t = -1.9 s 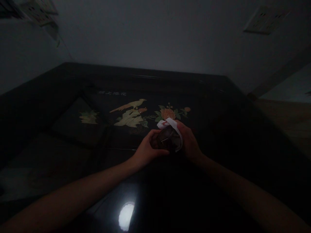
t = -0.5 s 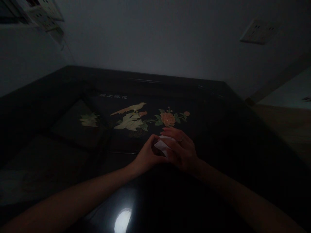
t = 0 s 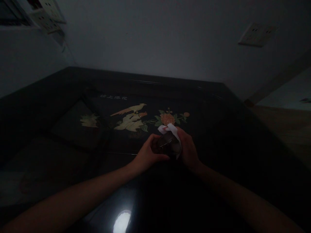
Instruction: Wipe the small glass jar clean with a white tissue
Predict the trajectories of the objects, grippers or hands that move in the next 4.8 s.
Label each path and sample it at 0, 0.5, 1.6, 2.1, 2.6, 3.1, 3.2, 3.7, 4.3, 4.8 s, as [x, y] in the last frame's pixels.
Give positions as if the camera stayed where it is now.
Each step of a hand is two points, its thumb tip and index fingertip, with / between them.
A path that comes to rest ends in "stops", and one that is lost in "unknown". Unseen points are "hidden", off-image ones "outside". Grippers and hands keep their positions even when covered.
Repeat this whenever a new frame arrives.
white tissue: [172, 133] [169, 141] [173, 133] [165, 141] [174, 132] [164, 141] [165, 141] [171, 136] [171, 136] [168, 138]
right hand: [177, 130]/[166, 131] [173, 139]/[161, 134] [179, 133]/[169, 132] [168, 147]/[159, 136] [179, 130]/[168, 131] [168, 145]/[159, 136] [170, 141]/[161, 134] [176, 137]/[164, 133] [177, 134]/[166, 134] [172, 142]/[162, 135]

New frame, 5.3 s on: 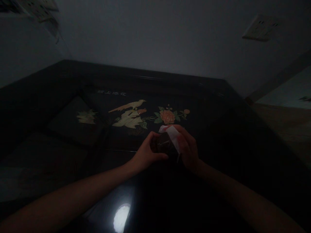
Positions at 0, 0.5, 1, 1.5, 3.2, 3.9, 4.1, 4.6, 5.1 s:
small glass jar: [164, 142] [162, 144] [167, 144] [160, 143] [166, 135] [165, 134] [166, 136] [165, 137] [161, 141]
white tissue: [173, 135] [168, 140] [176, 131] [165, 140] hidden [176, 133] [177, 134] [175, 133] [169, 138]
left hand: [169, 158]/[162, 141] [169, 158]/[162, 141] [171, 160]/[164, 139] [171, 155]/[162, 139] [170, 143]/[169, 133] [163, 141]/[164, 131] [165, 144]/[166, 131] [165, 144]/[166, 130] [169, 150]/[166, 135]
right hand: [178, 135]/[165, 131] [172, 143]/[160, 134] [180, 130]/[169, 131] [167, 146]/[158, 136] unknown

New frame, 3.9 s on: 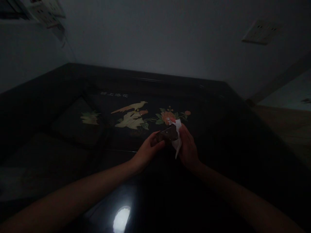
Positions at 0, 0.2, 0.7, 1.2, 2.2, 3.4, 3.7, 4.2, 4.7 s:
small glass jar: [167, 135] [168, 137] [167, 138] [163, 141] [161, 141] [166, 142] [169, 140] [161, 142] [169, 141]
white tissue: [177, 134] [178, 135] [176, 134] [170, 139] [169, 137] [174, 133] [175, 129] [169, 137] [174, 128]
left hand: [165, 141]/[166, 131] [167, 144]/[168, 132] [167, 144]/[168, 131] [170, 151]/[168, 135] [169, 149]/[166, 133] [171, 153]/[168, 138] [171, 153]/[167, 136] [171, 151]/[167, 138] [171, 154]/[166, 137]
right hand: [181, 128]/[171, 120] [181, 130]/[170, 121] [179, 130]/[168, 121] [177, 134]/[163, 129] [172, 137]/[165, 127] [179, 130]/[167, 129] [181, 125]/[166, 128] [172, 138]/[164, 126] [178, 125]/[166, 127]

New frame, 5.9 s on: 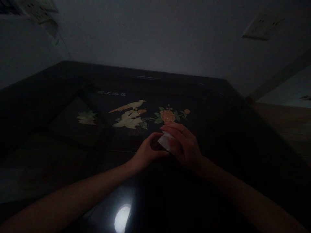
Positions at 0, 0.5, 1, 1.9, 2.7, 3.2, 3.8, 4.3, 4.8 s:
small glass jar: [161, 142] [168, 141] [161, 143] [163, 143] [169, 143] [161, 143] [170, 145] [171, 138] [162, 133]
white tissue: [167, 140] [177, 131] [166, 141] [168, 138] [178, 132] [164, 145] [179, 135] [180, 132] [183, 130]
left hand: [171, 155]/[166, 137] [171, 156]/[166, 138] [171, 156]/[165, 137] [172, 156]/[166, 137] [171, 159]/[166, 137] [172, 155]/[167, 138] [172, 160]/[167, 138] [166, 145]/[167, 133] [153, 130]/[161, 128]
right hand: [170, 140]/[160, 130] [176, 123]/[165, 126] [171, 138]/[161, 131] [174, 134]/[162, 132] [177, 125]/[166, 131] [169, 144]/[158, 139] [175, 126]/[169, 132] [178, 122]/[172, 126] [192, 115]/[184, 119]

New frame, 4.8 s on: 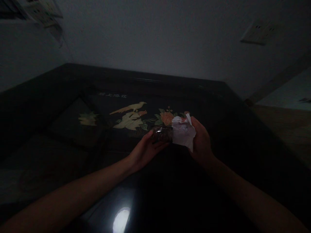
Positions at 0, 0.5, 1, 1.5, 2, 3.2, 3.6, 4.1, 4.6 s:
small glass jar: [163, 135] [163, 143] [157, 138] [154, 136] hidden [155, 138] [158, 137] [154, 137] [157, 136]
white tissue: [183, 132] [169, 141] [163, 137] [162, 135] [159, 136] [164, 136] [158, 145] [165, 137] [160, 144]
left hand: [154, 131]/[161, 130] [158, 136]/[168, 135] [151, 129]/[164, 130] [150, 127]/[161, 128] [155, 132]/[162, 133] [150, 129]/[158, 126] [153, 131]/[163, 131] [150, 129]/[157, 125] [153, 130]/[162, 134]
right hand: [192, 117]/[184, 121] [179, 138]/[168, 140] [159, 154]/[161, 132] [168, 151]/[163, 139] [162, 155]/[154, 143] [170, 147]/[161, 141] [165, 155]/[156, 151] [171, 147]/[162, 141] [166, 157]/[157, 149]

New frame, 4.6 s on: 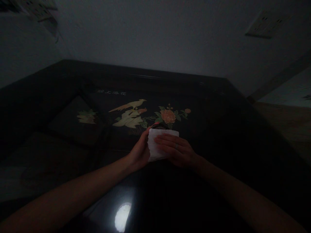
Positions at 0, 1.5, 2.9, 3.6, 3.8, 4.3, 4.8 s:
white tissue: [160, 142] [165, 141] [162, 136] [159, 144] [160, 140] stops
left hand: [153, 128]/[162, 132] [147, 126]/[156, 122] [153, 130]/[158, 124] [155, 132]/[159, 125] [154, 131]/[160, 126] [154, 131]/[161, 126] [154, 130]/[163, 127]
right hand: [166, 155]/[157, 148] [173, 160]/[160, 139] [169, 152]/[158, 132] [165, 158]/[154, 139] [167, 153]/[156, 136] [167, 152]/[157, 135] [168, 156]/[156, 138]

